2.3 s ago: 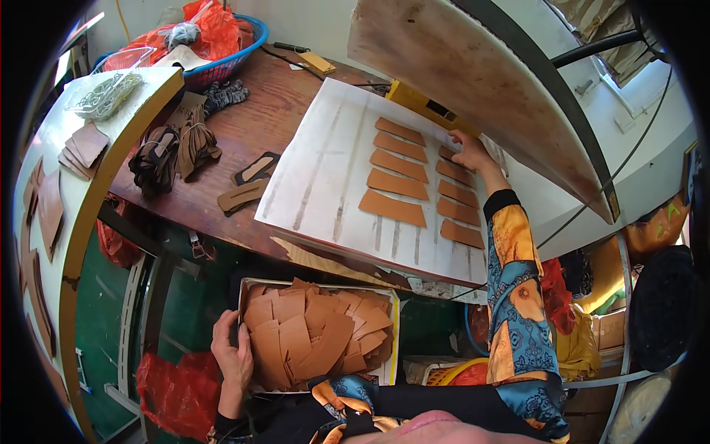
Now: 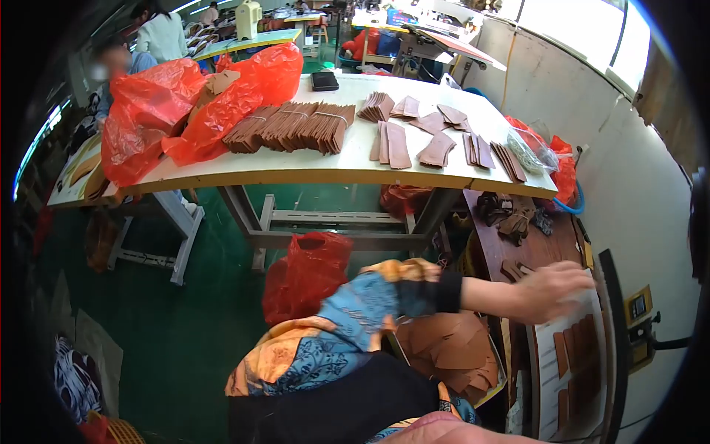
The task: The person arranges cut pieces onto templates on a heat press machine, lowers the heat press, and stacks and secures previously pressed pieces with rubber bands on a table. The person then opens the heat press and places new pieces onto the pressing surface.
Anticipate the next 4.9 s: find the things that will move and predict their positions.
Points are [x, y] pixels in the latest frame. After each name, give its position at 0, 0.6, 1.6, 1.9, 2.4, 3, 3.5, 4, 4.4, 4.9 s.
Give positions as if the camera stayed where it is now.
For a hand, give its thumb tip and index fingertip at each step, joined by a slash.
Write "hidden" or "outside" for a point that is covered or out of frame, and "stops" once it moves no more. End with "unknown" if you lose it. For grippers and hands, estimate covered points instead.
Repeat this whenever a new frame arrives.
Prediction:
heat press lid with handle: [614, 344] [566, 339] [565, 321] [573, 320] [602, 258] stops
thick stack of brown leather pieces: [376, 107] [376, 107] [376, 107] [376, 107] [376, 107] [376, 116] [369, 100] [366, 72] [352, 78] [346, 87]
left hand: [571, 308]/[588, 287] [574, 409]/[585, 398] [554, 415]/[563, 404] [517, 343]/[532, 337] [380, 180]/[391, 169] [395, 116]/[384, 113] [377, 104]/[368, 92] [376, 75]/[370, 61] [362, 82]/[355, 68] [356, 90]/[347, 71]

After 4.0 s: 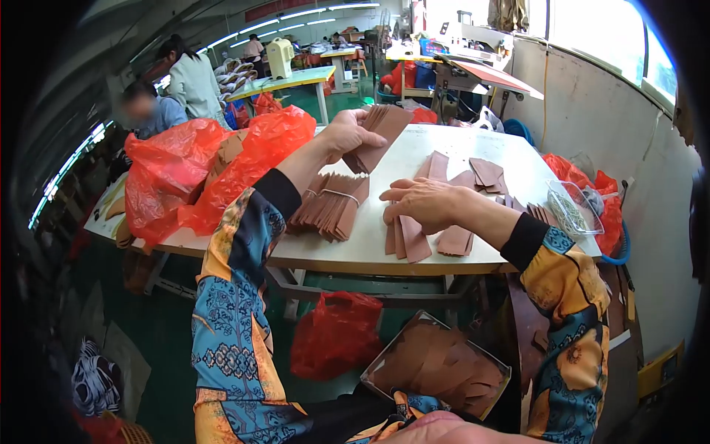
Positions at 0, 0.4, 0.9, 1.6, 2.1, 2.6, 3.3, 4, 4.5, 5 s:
thick stack of brown leather pieces: [377, 137] [360, 147] [354, 159] [344, 160] [393, 184] [405, 181] [404, 196] [425, 196] [422, 206] [413, 212]
small stack of brown leather pieces: [407, 236] [406, 233] [407, 230] [407, 174] [415, 178] hidden hidden hidden hidden hidden
small stack of brown leather pieces: [456, 239] [456, 239] [456, 239] [456, 239] [456, 239] [456, 239] [460, 213] [443, 206] hidden hidden
left hand: [386, 143]/[381, 121] [368, 155]/[363, 134] [361, 166]/[354, 139] [352, 164]/[343, 144] [399, 159]/[392, 153] [412, 190]/[401, 149] [409, 202]/[397, 186] [419, 221]/[419, 177] [414, 234]/[414, 173] [420, 228]/[406, 174]
right hand: [423, 226]/[392, 222] [428, 227]/[401, 218] [432, 223]/[407, 211] [416, 191]/[418, 183] [413, 187]/[405, 184] [471, 189]/[466, 177] [467, 228]/[455, 204] [445, 219]/[450, 194] [423, 230]/[428, 172] [423, 191]/[428, 188]

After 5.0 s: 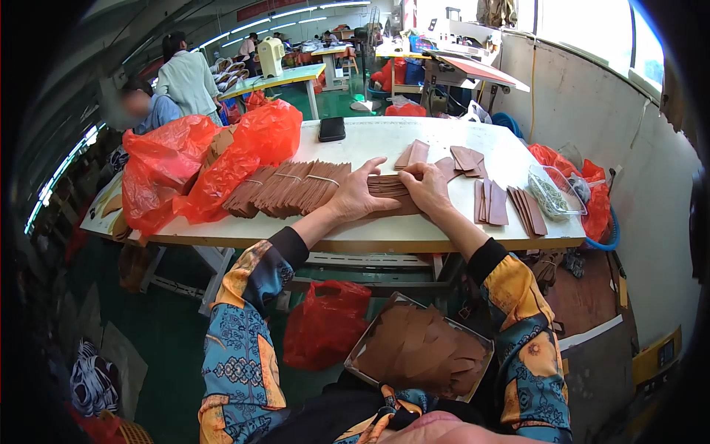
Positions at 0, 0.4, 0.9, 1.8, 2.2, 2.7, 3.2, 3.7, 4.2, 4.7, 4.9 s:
thick stack of brown leather pieces: [390, 193] [401, 197] [402, 180] [439, 210] [423, 234] [389, 221] [257, 164] [249, 173] stops
rubber band: hidden hidden [548, 186] hidden hidden [429, 214] [337, 185] [253, 163] stops
left hand: [397, 208]/[384, 159] [414, 215]/[400, 183] [413, 193]/[400, 168] [433, 203]/[452, 178] [442, 241]/[443, 217] [407, 221]/[407, 211] [273, 163]/[253, 158] [372, 139]/[362, 127] [471, 171]/[462, 161] [477, 194]/[499, 202] [471, 202]/[493, 204]
right hand: [401, 175]/[407, 172] [420, 166]/[418, 162] [548, 190]/[550, 187] [456, 172]/[445, 164] [459, 159]/[451, 148] [435, 226]/[427, 212] [445, 218]/[443, 214] [513, 176]/[510, 170] [537, 216]/[546, 218] [524, 214]/[534, 210] [517, 216]/[534, 205]

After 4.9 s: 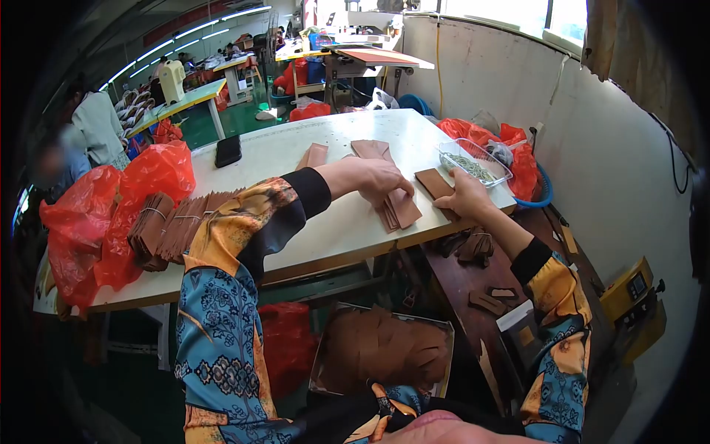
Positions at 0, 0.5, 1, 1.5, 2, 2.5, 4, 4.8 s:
stack of brown leather pieces: [397, 206] [373, 209] [333, 228] [302, 223] [295, 224] [297, 215] [299, 213] [298, 223]
small stack of brown leather pieces: [438, 189] [408, 188] [357, 217] hidden hidden hidden hidden hidden
small stack of brown leather pieces: [313, 157] [313, 157] [313, 157] [316, 162] [291, 164] [310, 200] hidden hidden
thin stack of brown leather pieces: [337, 180] [337, 180] [337, 180] [337, 180] [337, 180] [337, 180] [337, 180] [323, 174]
small stack of brown leather pieces: [372, 151] [372, 151] [372, 151] [372, 151] [372, 151] [372, 151] [303, 197] hidden
left hand: [380, 199]/[405, 195] [362, 225]/[371, 203] [327, 234]/[335, 206] [298, 242]/[284, 222] [294, 244]/[285, 218] [294, 231]/[285, 198] [297, 232]/[285, 171] [298, 250]/[287, 207]
right hand: [435, 200]/[452, 184] [418, 206]/[427, 192] [364, 223]/[346, 210] [317, 150]/[342, 151] [291, 176]/[293, 154] [319, 203]/[293, 199] [304, 194]/[292, 188] [318, 171]/[324, 163]

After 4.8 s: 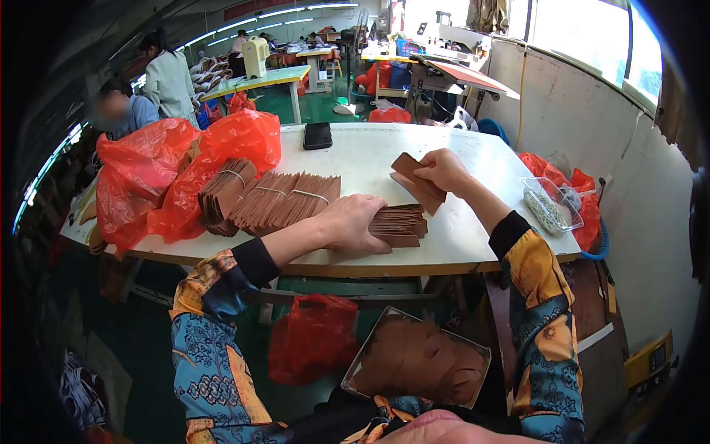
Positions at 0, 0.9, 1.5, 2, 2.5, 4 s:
stack of brown leather pieces: [394, 225] [414, 231] [396, 237] [402, 219] [419, 214] [426, 217]
thin stack of brown leather pieces: [418, 183] [406, 188] [407, 205] hidden hidden hidden
left hand: [386, 251]/[382, 207] [396, 256]/[407, 217] [386, 264]/[388, 223] [391, 243]/[391, 193] [415, 245]/[420, 183] [431, 240]/[417, 203]
right hand: [414, 179]/[420, 172] [407, 194]/[403, 182] [401, 218]/[415, 202] [421, 185]/[411, 188] [427, 191]/[428, 190] [550, 186]/[555, 186]

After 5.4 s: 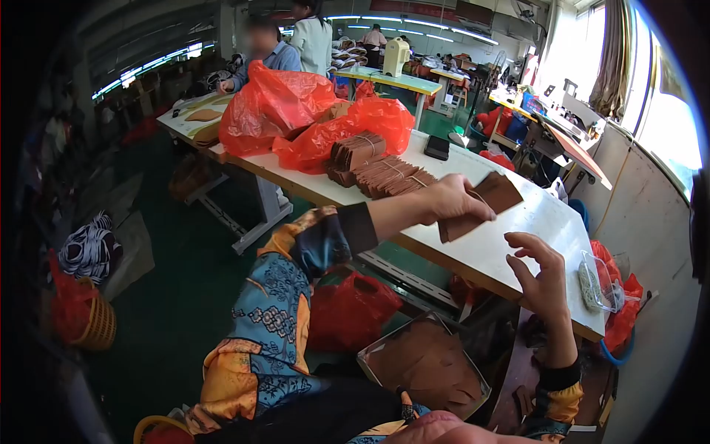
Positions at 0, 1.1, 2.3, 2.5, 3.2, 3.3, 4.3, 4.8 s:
heat press lid with handle: [573, 439] [573, 439] outside outside hidden hidden hidden hidden
cardboard box of leather pieces: [424, 366] [428, 393] outside stops
left hand: [494, 219]/[472, 194] [416, 341]/[420, 334] unknown
right hand: [515, 257]/[513, 237] [497, 436]/[504, 430] outside outside unknown

